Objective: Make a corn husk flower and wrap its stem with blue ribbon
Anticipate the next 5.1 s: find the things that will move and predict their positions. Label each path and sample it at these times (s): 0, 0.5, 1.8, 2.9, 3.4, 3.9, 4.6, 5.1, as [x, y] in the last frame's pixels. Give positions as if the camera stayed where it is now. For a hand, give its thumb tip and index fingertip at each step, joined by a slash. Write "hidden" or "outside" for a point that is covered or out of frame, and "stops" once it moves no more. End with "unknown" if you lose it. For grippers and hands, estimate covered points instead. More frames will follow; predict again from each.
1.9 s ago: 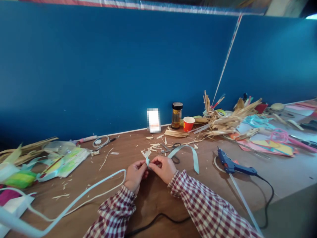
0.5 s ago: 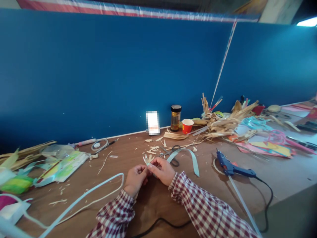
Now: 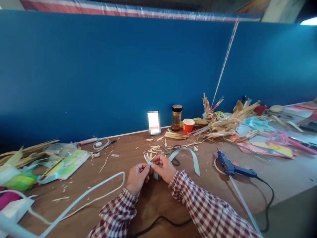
corn husk flower: [148, 159] [147, 159] [137, 157] [142, 157] [143, 155] stops
light blue ribbon: [177, 151] [177, 151] [163, 141] [168, 153] [168, 152] [167, 153] [167, 153] [171, 150]
blue hot glue gun: [231, 167] [231, 167] hidden [230, 165] [236, 162] [238, 157] [223, 154] [175, 161]
left hand: [151, 165]/[151, 169] [149, 164]/[148, 167] [141, 162]/[140, 163] [145, 165]/[143, 163] [145, 164]/[144, 161] [144, 164]/[143, 160] [145, 163]/[144, 161] [144, 163]/[143, 163]
right hand: [151, 166]/[153, 162] [150, 170]/[152, 169] [183, 116]/[182, 118] [240, 172]/[233, 165] [244, 170]/[239, 166] [243, 163]/[241, 156] [228, 162]/[219, 157] [176, 173]/[173, 170]

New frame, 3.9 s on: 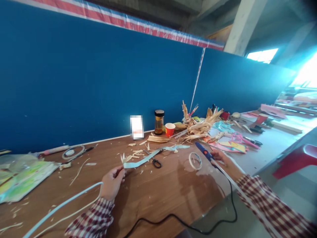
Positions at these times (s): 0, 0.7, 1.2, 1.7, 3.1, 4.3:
blue hot glue gun: [207, 154] [194, 152] [155, 162] [146, 167] stops
right hand: [212, 159]/[210, 154] [200, 159]/[194, 156] [157, 174]/[154, 172] [150, 179]/[148, 171] [147, 176]/[145, 172] [147, 176]/[146, 172]

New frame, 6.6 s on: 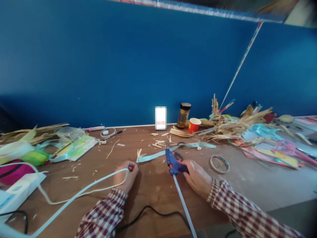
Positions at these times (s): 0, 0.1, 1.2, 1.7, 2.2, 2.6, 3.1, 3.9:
corn husk flower: [139, 155] [139, 155] [140, 156] [142, 156] [144, 157] stops
light blue ribbon: [162, 153] [165, 152] [167, 151] [168, 154] [170, 154] [171, 153] [172, 153] [174, 152]
blue hot glue gun: [174, 165] [179, 168] [225, 167] stops
left hand: [136, 166]/[136, 167] [137, 166]/[136, 167] [137, 166]/[137, 169] [137, 165]/[137, 165] [139, 166]/[142, 161] [142, 166]/[144, 164] stops
right hand: [186, 172]/[181, 164] [192, 176]/[186, 168] [165, 168]/[160, 165] [155, 168]/[149, 163] [155, 173]/[151, 168] [158, 171]/[152, 168] [159, 171]/[154, 168] [185, 179]/[176, 169]

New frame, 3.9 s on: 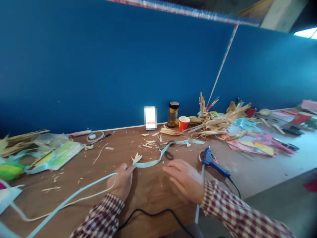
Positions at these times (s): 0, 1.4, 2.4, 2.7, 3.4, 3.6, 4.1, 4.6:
blue hot glue gun: [212, 161] hidden [203, 141] [191, 147] [189, 153] [173, 162] [156, 169] [153, 170]
left hand: [132, 169]/[135, 167] [129, 171]/[130, 174] [128, 171]/[129, 165] [127, 169]/[128, 168] [128, 171]/[131, 169] [126, 171]/[129, 167] [128, 169]/[128, 166] [127, 171]/[130, 169]

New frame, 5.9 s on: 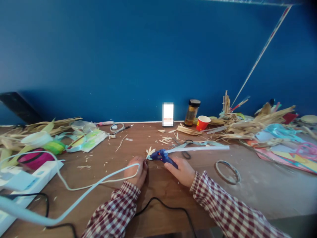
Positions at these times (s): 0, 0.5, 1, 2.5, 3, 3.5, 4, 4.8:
right hand: [167, 163]/[168, 167] [170, 158]/[172, 171] [168, 159]/[171, 171] [169, 158]/[168, 167] [170, 157]/[169, 167] [169, 158]/[169, 169] [171, 157]/[171, 168] [172, 156]/[170, 166]

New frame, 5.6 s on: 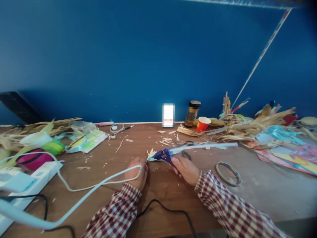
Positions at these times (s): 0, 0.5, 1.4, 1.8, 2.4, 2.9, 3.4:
corn husk flower: [151, 154] [151, 155] [151, 154] [151, 154] [150, 151] [157, 142] [168, 140]
blue hot glue gun: [165, 156] [163, 158] [165, 157] [165, 156] [197, 164] [231, 169] [238, 162]
left hand: [145, 164]/[146, 166] [146, 164]/[146, 165] [145, 164]/[146, 165] [145, 164]/[147, 165] [144, 161]/[146, 159] [152, 152]/[152, 150] [162, 149]/[164, 147]
right hand: [173, 157]/[172, 168] [171, 159]/[170, 170] [172, 158]/[172, 168] [172, 158]/[172, 168] [205, 173]/[206, 170] [237, 177]/[240, 176] [249, 171]/[251, 167]

